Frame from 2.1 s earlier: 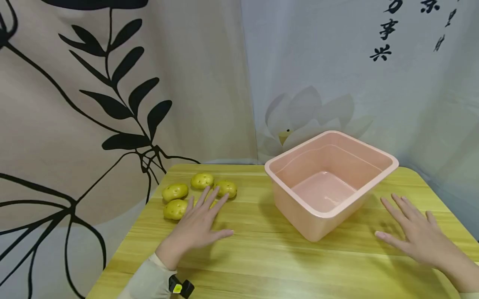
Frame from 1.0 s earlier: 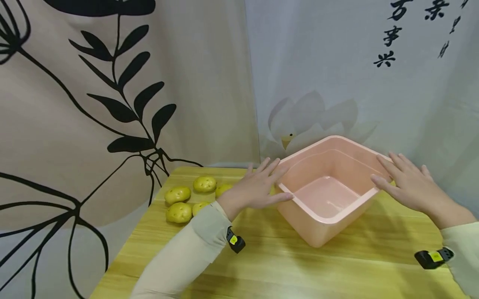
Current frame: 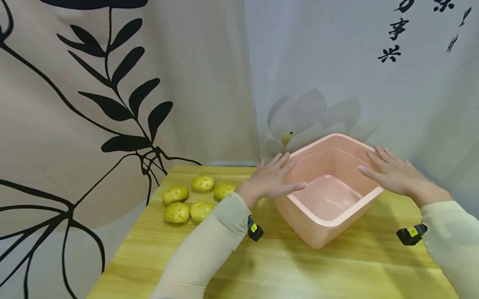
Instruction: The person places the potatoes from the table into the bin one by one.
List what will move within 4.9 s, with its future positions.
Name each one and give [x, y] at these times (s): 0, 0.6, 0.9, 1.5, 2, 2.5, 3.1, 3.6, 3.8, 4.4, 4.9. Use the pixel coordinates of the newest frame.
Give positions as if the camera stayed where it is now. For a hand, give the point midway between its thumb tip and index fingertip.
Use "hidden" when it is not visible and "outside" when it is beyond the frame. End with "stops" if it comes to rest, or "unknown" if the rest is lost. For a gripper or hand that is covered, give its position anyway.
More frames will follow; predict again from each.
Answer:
pink plastic bin: [329, 187] [327, 190] [324, 194] [316, 198] [309, 200] [305, 203] [300, 204] [298, 208] [297, 209] [300, 213] [299, 219]
left hand: [295, 171] [294, 174] [291, 180] [286, 190] unknown
right hand: [358, 159] [357, 160] [353, 162] [344, 160] [335, 158] [325, 156] [313, 153] unknown

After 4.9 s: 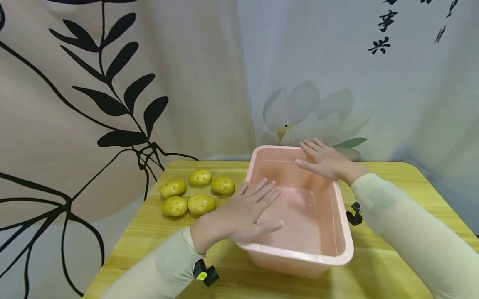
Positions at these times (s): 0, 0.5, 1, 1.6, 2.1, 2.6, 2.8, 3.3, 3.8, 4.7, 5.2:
pink plastic bin: [293, 208] [295, 215] [299, 222] [306, 226] stops
left hand: [276, 205] [260, 182] [259, 176] [261, 181] [260, 181] unknown

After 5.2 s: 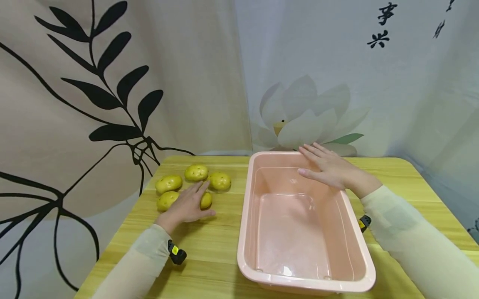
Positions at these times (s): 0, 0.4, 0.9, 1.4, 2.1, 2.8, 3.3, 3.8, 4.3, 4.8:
yellow potato: [200, 200] [200, 200] [201, 197] [202, 197] [206, 197] [204, 193] [205, 189] [205, 189] [211, 188] [222, 188]
left hand: [208, 196] [208, 197] [208, 198] [209, 199] [212, 198] [213, 192] [216, 190] [218, 190] [225, 190] [237, 187]

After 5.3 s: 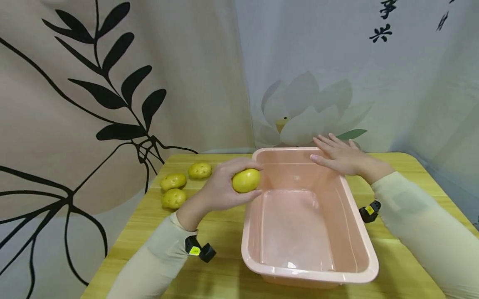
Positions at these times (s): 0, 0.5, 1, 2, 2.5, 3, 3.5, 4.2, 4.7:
yellow potato: [245, 181] [272, 182] [287, 183] [293, 188] [296, 192] [293, 201] [288, 209] [299, 252] [299, 252]
left hand: [257, 182] [283, 185] [296, 186] [304, 192] [307, 192] [303, 203] [297, 215] [296, 214] [300, 209]

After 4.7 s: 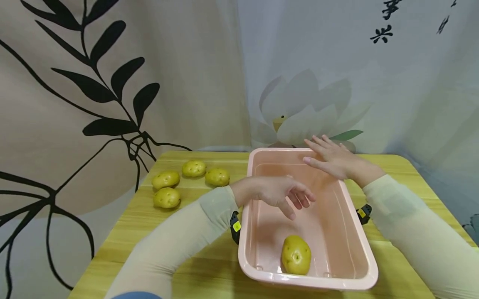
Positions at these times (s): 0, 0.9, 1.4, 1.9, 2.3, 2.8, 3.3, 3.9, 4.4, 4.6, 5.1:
left hand: [300, 210] [303, 198] [286, 179] [259, 166] [237, 158] [224, 156] [221, 163] [224, 173] [225, 177] [227, 178] [228, 179]

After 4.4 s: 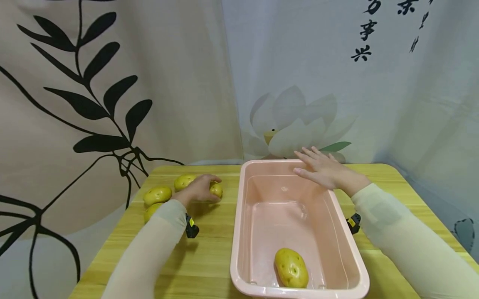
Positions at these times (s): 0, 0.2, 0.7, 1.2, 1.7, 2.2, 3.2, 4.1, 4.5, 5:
yellow potato: [212, 190] [212, 190] [211, 190] [212, 190] [212, 192] [215, 197] [216, 215] [211, 218] [209, 207] [208, 200]
left hand: [217, 190] [219, 191] [220, 192] [219, 194] [218, 194] [220, 199] [224, 216] [219, 217] [218, 205] [219, 198]

